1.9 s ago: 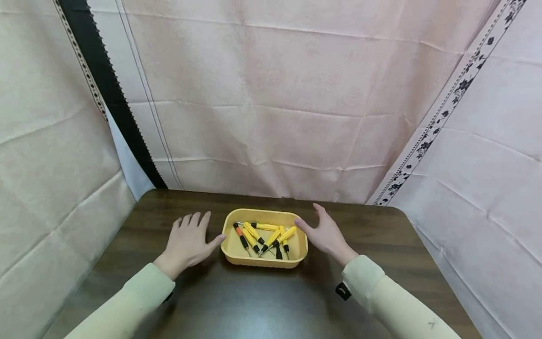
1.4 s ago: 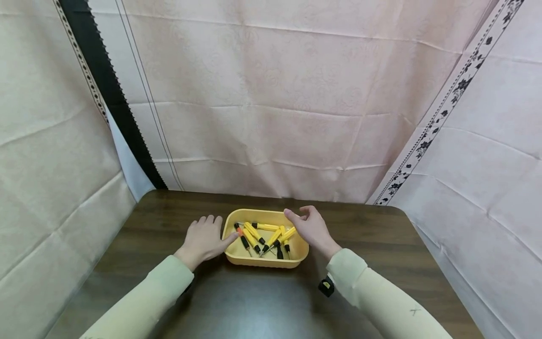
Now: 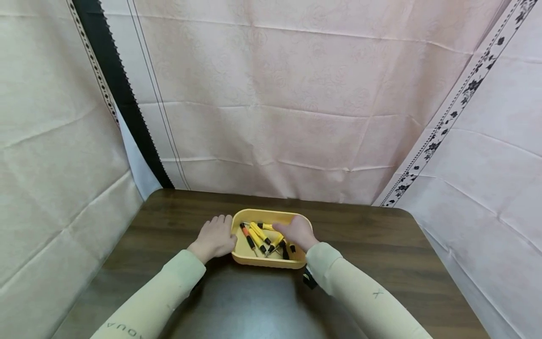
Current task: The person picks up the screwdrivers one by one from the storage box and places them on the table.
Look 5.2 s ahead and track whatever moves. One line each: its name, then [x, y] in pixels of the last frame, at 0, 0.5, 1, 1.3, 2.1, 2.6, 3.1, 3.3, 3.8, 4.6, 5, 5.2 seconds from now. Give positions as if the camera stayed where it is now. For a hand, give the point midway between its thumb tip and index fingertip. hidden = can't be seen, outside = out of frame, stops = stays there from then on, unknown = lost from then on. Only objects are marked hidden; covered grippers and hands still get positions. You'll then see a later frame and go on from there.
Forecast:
yellow screwdriver with black collar: [275, 244] [275, 244] [274, 245] [277, 240] [282, 229] [288, 221] [307, 211] [314, 213] [329, 223] [332, 240] stops
right hand: [279, 230] [275, 234] [276, 236] [279, 233] [280, 221] [286, 212] [305, 203] [312, 204] [327, 216] [329, 234] [333, 236] [332, 237]

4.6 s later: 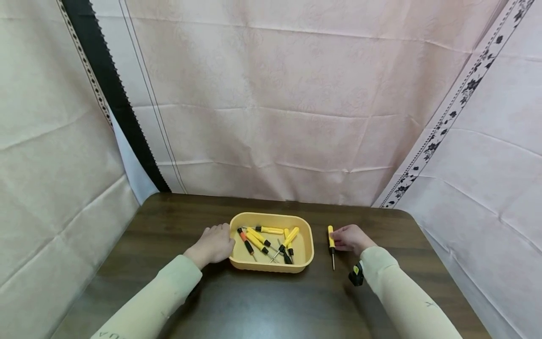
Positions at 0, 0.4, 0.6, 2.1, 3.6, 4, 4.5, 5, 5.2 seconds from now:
yellow screwdriver with black collar: [289, 240] [289, 240] [289, 240] [289, 240] [289, 240] [284, 238] [278, 239] stops
right hand: [329, 237] [332, 239] [332, 240] [330, 238] [285, 236] [280, 235] [276, 236] stops

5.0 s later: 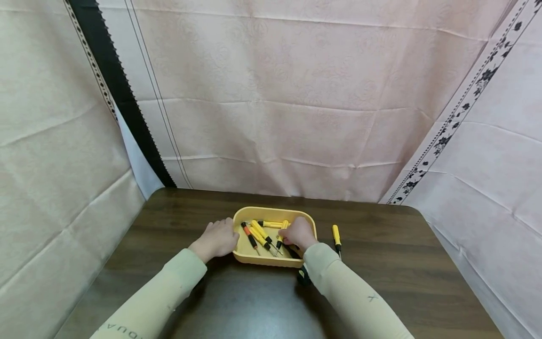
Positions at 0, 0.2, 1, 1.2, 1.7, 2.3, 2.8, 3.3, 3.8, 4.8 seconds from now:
yellow screwdriver with black collar: [281, 236] [281, 236] [285, 228] [285, 226] [290, 223] [310, 210] [334, 218] [346, 230] [346, 240] [345, 242]
right hand: [279, 234] [281, 234] [282, 223] [282, 220] [287, 217] [307, 205] [331, 213] [343, 224] [343, 235] [343, 238]

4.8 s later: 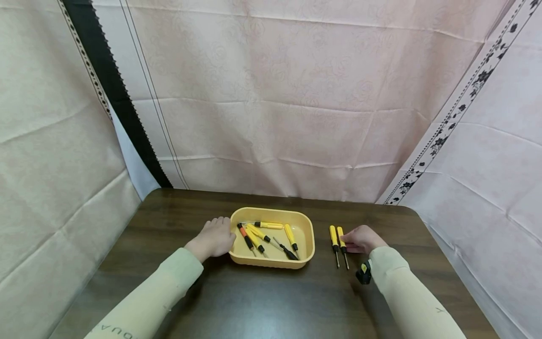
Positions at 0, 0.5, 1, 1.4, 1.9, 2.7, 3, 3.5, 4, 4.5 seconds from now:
right hand: [340, 239] [340, 239] [340, 238] [340, 238] [343, 232] [305, 216] [291, 220] [284, 230] [282, 234] [284, 237]

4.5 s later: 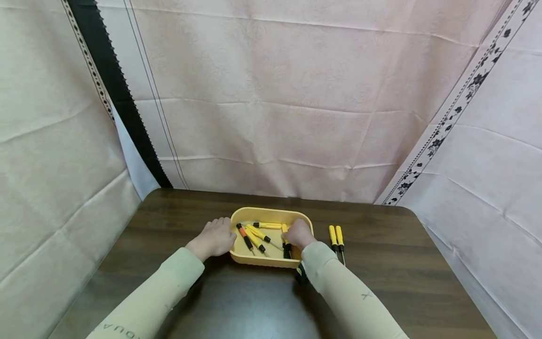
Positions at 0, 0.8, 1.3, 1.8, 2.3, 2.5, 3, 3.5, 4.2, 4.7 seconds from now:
yellow screwdriver with black collar: [287, 239] [286, 231] [288, 227] [293, 223] [303, 220] [306, 220] [320, 220] [339, 233] [349, 241] [349, 243]
right hand: [284, 236] [284, 227] [284, 221] [289, 216] [300, 212] [303, 211] [318, 213] [336, 224] [345, 236] [346, 237]

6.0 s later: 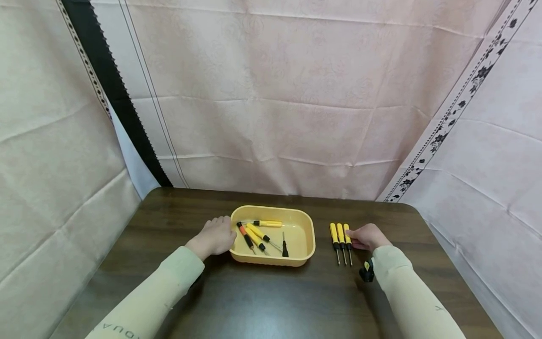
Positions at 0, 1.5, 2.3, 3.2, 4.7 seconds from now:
right hand: [347, 234] [324, 210] [289, 211] [261, 226] [262, 235]

